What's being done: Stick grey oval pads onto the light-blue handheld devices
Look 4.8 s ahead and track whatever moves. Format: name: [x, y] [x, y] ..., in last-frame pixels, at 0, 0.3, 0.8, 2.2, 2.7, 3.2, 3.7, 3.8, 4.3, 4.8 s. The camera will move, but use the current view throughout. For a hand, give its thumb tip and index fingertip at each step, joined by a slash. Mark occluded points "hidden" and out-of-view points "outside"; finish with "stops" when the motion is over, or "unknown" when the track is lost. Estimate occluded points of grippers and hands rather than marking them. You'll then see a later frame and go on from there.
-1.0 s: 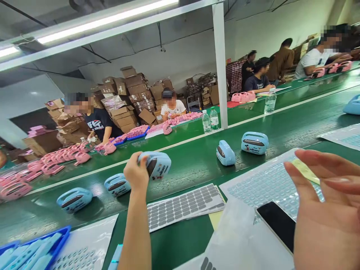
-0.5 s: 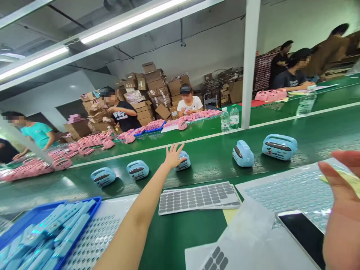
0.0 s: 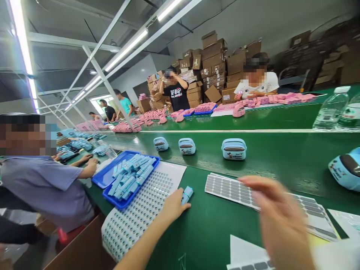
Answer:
light-blue toy microphone: [187, 196] [199, 209] [207, 207] [203, 207] [203, 208] [203, 208] [203, 208] [203, 208] [201, 204] [201, 204]
small cartoon sticker: hidden hidden hidden [192, 186] [199, 193] [200, 194] [200, 194] [200, 194] [198, 196] [199, 198]
left hand: [189, 204]/[183, 195] [198, 220]/[204, 205] [170, 177]/[171, 179] [190, 184]/[191, 187] [198, 191]/[200, 194] [198, 191]/[200, 193] [198, 192]/[199, 195] [198, 192]/[199, 196] [197, 191]/[197, 189] [192, 188]/[199, 189]

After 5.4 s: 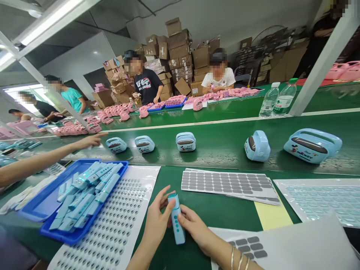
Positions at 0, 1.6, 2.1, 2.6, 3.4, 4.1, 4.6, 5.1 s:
light-blue toy microphone: [176, 218] [47, 207] [61, 211] hidden hidden hidden hidden hidden
left hand: [174, 198]/[170, 188] [45, 215]/[33, 223] [60, 216]/[55, 213] [206, 226]/[212, 214] outside/[262, 231] outside/[266, 234] outside/[266, 230] outside/[266, 234]
right hand: [177, 213]/[170, 211] [173, 228]/[171, 225] [171, 228]/[171, 225] [198, 198]/[190, 195] [254, 248]/[243, 243] [266, 248]/[262, 254] [252, 243]/[249, 216] [248, 242]/[249, 220]

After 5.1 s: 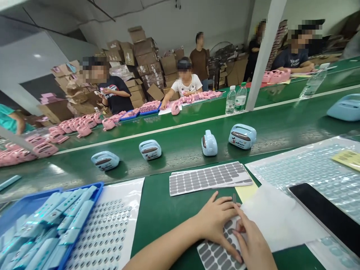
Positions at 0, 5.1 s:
right hand: [237, 226]/[234, 206] outside

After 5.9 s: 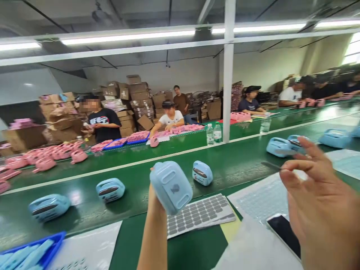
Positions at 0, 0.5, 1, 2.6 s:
light-blue toy speaker with handle: [170, 187] [182, 195] [184, 196] [186, 199]
grey oval pad: [271, 166] [202, 199] stops
left hand: [156, 163]/[167, 173] [161, 168]/[174, 168] [163, 169]/[175, 169] [176, 169]/[176, 177]
right hand: [279, 168]/[279, 174] [205, 189]/[210, 201] [208, 191]/[209, 202] [211, 192]/[211, 201]

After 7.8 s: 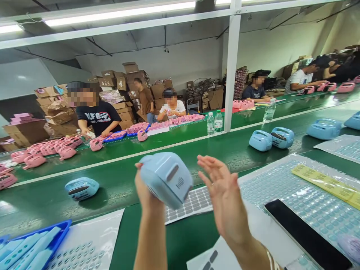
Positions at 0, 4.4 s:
right hand: [237, 168]/[210, 161] [191, 189]/[196, 195]

